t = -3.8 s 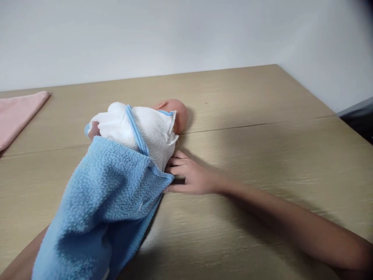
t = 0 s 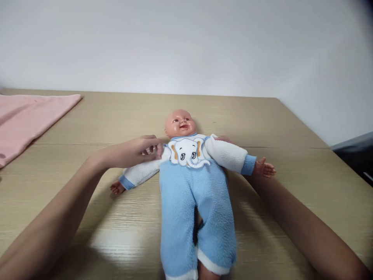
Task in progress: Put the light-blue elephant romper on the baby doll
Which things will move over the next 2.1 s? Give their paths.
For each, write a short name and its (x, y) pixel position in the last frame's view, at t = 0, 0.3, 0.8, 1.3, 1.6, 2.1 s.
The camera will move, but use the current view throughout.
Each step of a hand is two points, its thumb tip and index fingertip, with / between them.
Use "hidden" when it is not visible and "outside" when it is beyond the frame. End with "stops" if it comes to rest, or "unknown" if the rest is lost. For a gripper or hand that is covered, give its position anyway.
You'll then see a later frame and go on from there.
baby doll: (189, 170) (191, 170) (193, 170) (193, 171) (192, 177) (187, 191)
light-blue elephant romper: (194, 194) (195, 195) (197, 196) (197, 197) (197, 204) (193, 224)
left hand: (161, 156)/(160, 157) (166, 150)/(165, 146) (167, 150)/(173, 142) (157, 163)/(160, 152) (174, 174)/(165, 162) (165, 196)/(151, 176)

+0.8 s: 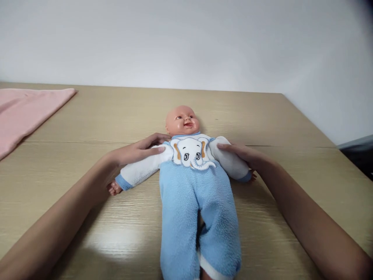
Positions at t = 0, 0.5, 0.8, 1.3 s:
baby doll: (194, 171) (193, 171) (192, 178) (186, 194)
light-blue elephant romper: (197, 198) (197, 200) (197, 208) (194, 231)
left hand: (165, 149)/(172, 141) (154, 164)/(159, 152) (172, 176)/(164, 162) (163, 203)/(148, 177)
right hand: (214, 143)/(213, 150) (232, 167)/(223, 160) (216, 178)/(211, 160) (209, 203)/(208, 169)

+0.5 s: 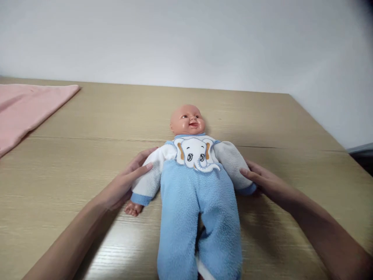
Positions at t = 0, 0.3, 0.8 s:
baby doll: (195, 171) (194, 178) (188, 194)
light-blue elephant romper: (198, 200) (198, 209) (194, 232)
left hand: (156, 163)/(160, 150) (174, 175)/(165, 161) (163, 202)/(149, 175)
right hand: (236, 168)/(226, 160) (219, 179)/(214, 160) (211, 204)/(210, 169)

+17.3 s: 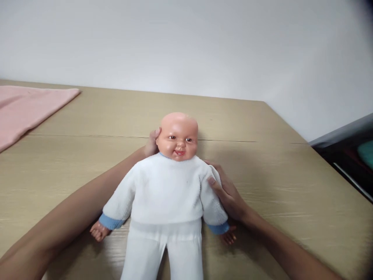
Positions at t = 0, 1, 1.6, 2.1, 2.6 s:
baby doll: (169, 194) (173, 166) (174, 168) stops
left hand: (160, 124)/(175, 128) (166, 112)/(180, 119) (169, 115)/(179, 116) (169, 118)/(173, 117) (170, 118)/(172, 115)
right hand: (208, 178)/(202, 164) (212, 174)/(211, 154) stops

